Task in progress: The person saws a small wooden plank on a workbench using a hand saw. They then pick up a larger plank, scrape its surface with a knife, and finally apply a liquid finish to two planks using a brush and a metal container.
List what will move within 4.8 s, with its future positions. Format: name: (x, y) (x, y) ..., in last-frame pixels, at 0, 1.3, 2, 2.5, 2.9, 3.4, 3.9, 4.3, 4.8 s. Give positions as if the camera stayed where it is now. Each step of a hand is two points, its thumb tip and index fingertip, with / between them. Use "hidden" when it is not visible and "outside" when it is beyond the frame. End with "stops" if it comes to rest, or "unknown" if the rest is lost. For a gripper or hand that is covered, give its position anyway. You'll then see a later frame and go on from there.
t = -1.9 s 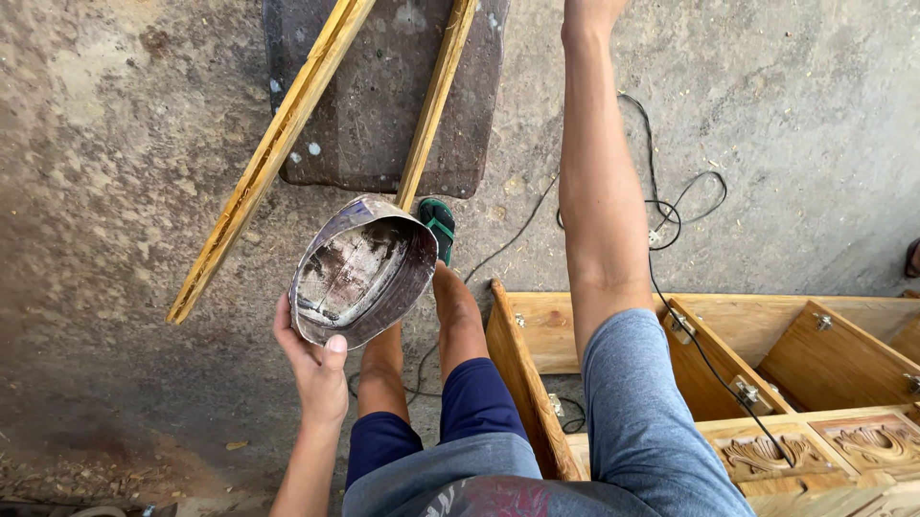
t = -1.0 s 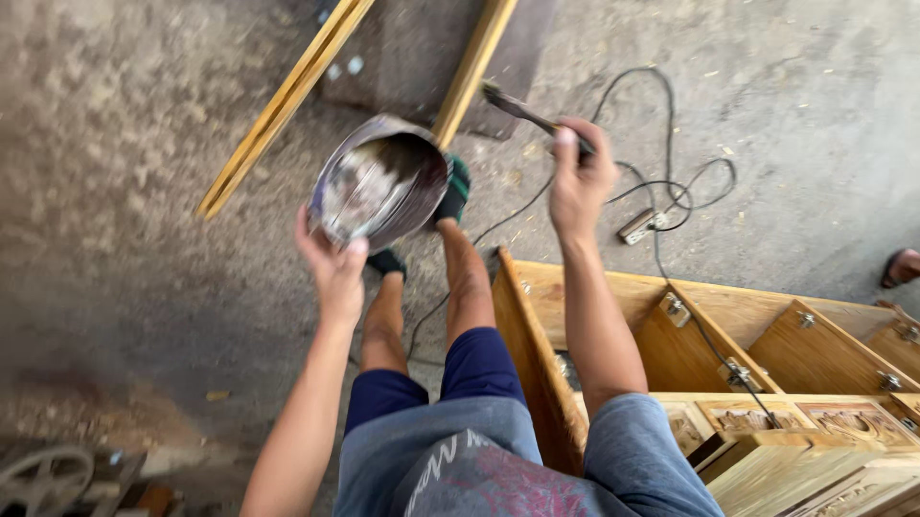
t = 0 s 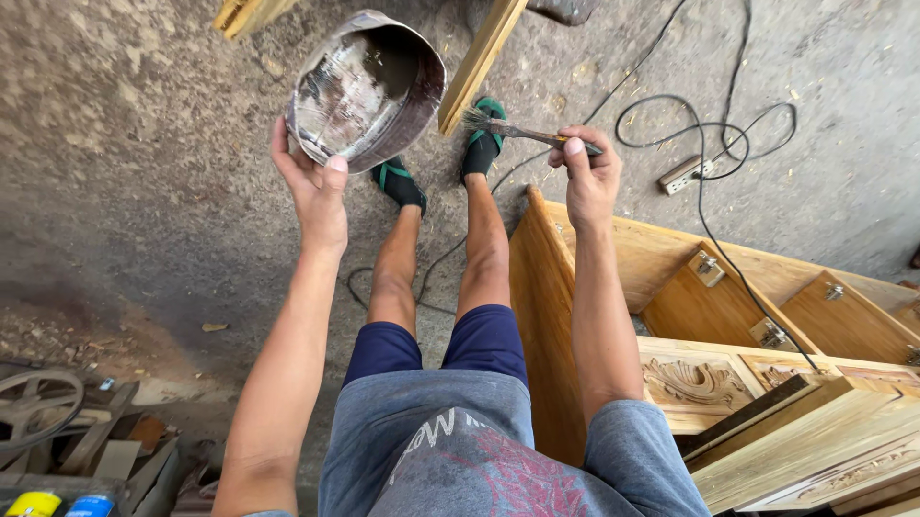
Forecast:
round metal container: (367, 92) outside stops
dark-handled paintbrush: (529, 134) outside outside (509, 131) (505, 133) outside outside outside outside
smooth wooden plank: (486, 55) (486, 55) (482, 8) (480, 42) (487, 32) outside outside outside outside
left hand: (339, 165)/(278, 122) (427, 39)/(412, 4) (451, 117)/(443, 83) (437, 129)/(442, 94) (437, 130)/(442, 92) (444, 126)/(443, 90) (450, 127)/(445, 91) (450, 133)/(444, 95) (450, 125)/(445, 90)
right hand: (569, 144)/(564, 135) outside outside (533, 135)/(533, 124) (528, 132)/(529, 120) (617, 13)/(613, 0) outside outside outside

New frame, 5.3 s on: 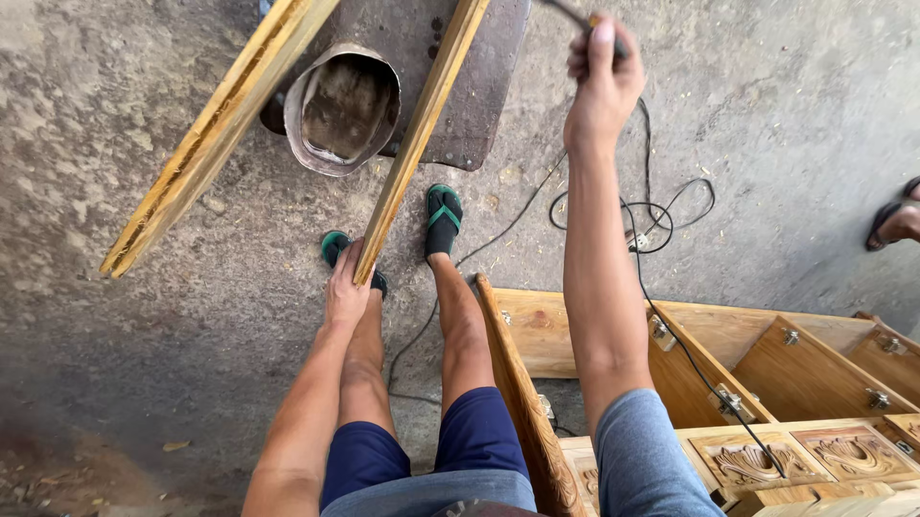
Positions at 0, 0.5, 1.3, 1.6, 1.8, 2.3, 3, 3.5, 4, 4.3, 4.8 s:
dark-handled paintbrush: (578, 19) (485, 145) outside (526, 16) (436, 65) (352, 118) outside outside (572, 47) (534, 96) (381, 104)
smooth wooden plank: (428, 115) (430, 115) (438, 89) (429, 105) (447, 101) (462, 82) (469, 91) (480, 92) (473, 104) (470, 110) (481, 82)
left hand: (370, 263)/(361, 238) (371, 264)/(361, 240) (370, 267)/(360, 241) (371, 269)/(361, 241) (378, 270)/(363, 233) (377, 267)/(371, 227) (376, 261)/(385, 230) (378, 262)/(388, 233) stops
right hand: (610, 32)/(598, 19) (511, 142)/(506, 137) outside unknown

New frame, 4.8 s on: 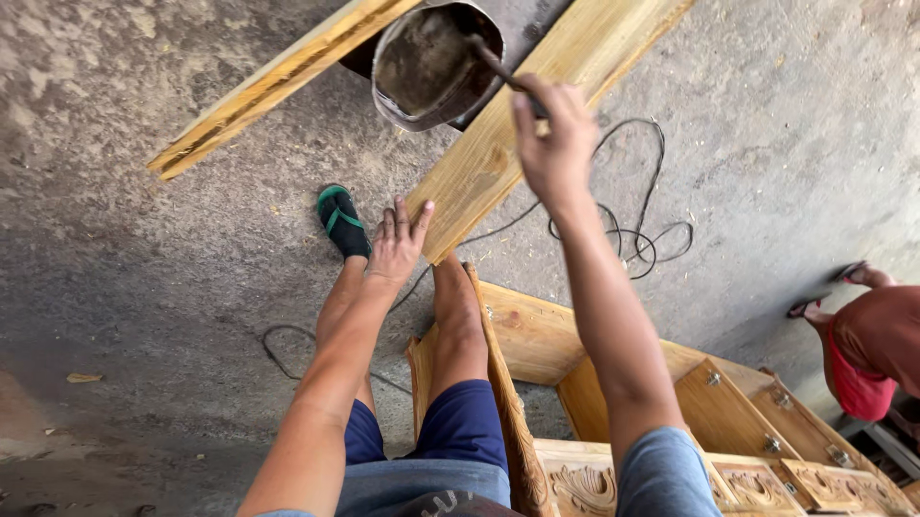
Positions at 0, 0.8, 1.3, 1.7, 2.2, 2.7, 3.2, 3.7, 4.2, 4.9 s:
dark-handled paintbrush: (506, 75) (633, 112) (624, 144) (583, 184) (530, 233) (453, 91) (581, 173) (549, 219) (534, 238) (510, 268)
smooth wooden plank: (561, 79) (530, 113) (514, 121) (513, 122) (485, 151) (529, 108) (502, 143) (485, 161) (488, 156) (470, 188)
right hand: (527, 95)/(531, 79) (675, 134)/(666, 127) (661, 142)/(651, 140) unknown

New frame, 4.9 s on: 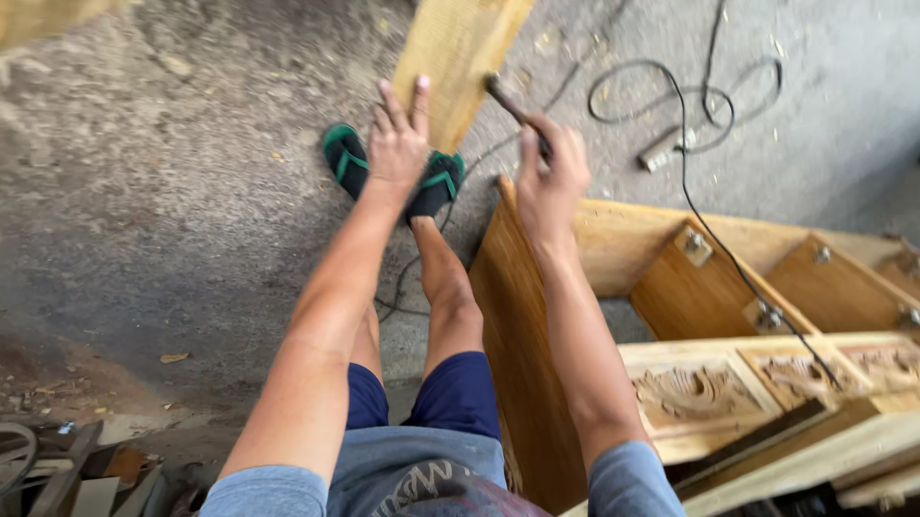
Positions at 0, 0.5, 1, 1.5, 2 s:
dark-handled paintbrush: (519, 115) (560, 59) (597, 9) (531, 112) (479, 179)
smooth wooden plank: (463, 50) (466, 13) (471, 17) (457, 48) (445, 66)

